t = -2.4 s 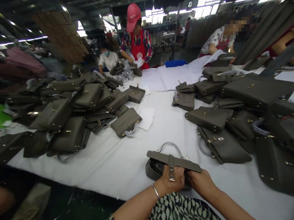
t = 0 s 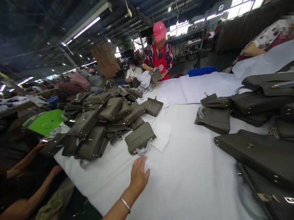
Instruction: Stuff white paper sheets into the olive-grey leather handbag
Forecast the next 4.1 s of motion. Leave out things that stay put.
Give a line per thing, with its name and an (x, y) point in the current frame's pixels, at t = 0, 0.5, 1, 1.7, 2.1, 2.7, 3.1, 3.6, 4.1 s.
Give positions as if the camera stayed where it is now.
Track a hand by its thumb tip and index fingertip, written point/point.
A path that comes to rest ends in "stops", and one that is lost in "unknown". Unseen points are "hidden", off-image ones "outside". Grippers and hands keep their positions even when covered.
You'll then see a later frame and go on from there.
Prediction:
olive-grey leather handbag: (140, 137) (140, 139) (154, 183) (163, 202) (173, 205) outside outside outside outside
left hand: (147, 170)/(147, 160) (135, 141)/(134, 143) (134, 170)/(137, 179) (142, 186)/(141, 169) (163, 217)/(166, 188) (161, 199)/(162, 192) (165, 198)/(170, 199) (174, 198)/(179, 197) (196, 203)/(193, 201)

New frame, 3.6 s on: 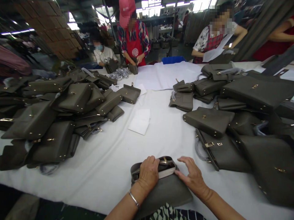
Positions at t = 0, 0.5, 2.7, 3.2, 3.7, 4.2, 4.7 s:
olive-grey leather handbag: (160, 185) (160, 183) (160, 201) (160, 201) (160, 201) (160, 201) (162, 195)
white paper sheet: (140, 122) (140, 122) (139, 129) (153, 173) (154, 185) (157, 177) (170, 163)
left hand: (156, 166)/(159, 164) (171, 163)/(169, 163) (145, 161)/(146, 153) (152, 177)/(152, 171) (139, 178)/(152, 171) (155, 182)/(154, 173) (147, 189)/(151, 186)
right hand: (176, 171)/(176, 162) (168, 168)/(166, 152) (151, 123)/(149, 129) (165, 176)/(160, 168) (165, 178)/(157, 180) (160, 180)/(160, 163) (174, 164)/(175, 159)

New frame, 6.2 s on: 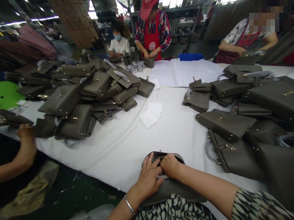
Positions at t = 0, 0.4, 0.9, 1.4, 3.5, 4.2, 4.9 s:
olive-grey leather handbag: (168, 182) (169, 182) (168, 182) (168, 181) (167, 183) (167, 160) (170, 170)
left hand: (162, 182)/(163, 176) (163, 180)/(163, 176) (165, 180)/(164, 176) (160, 170)/(163, 166) (159, 158)/(162, 160) (159, 169)/(160, 167) unknown
right hand: (161, 169)/(161, 169) (175, 170)/(166, 161) (172, 172)/(172, 173) (165, 162)/(170, 166) (165, 170)/(163, 171) unknown

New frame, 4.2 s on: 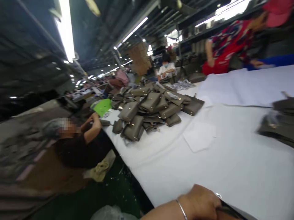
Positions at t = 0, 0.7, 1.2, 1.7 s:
olive-grey leather handbag: (227, 211) outside outside outside

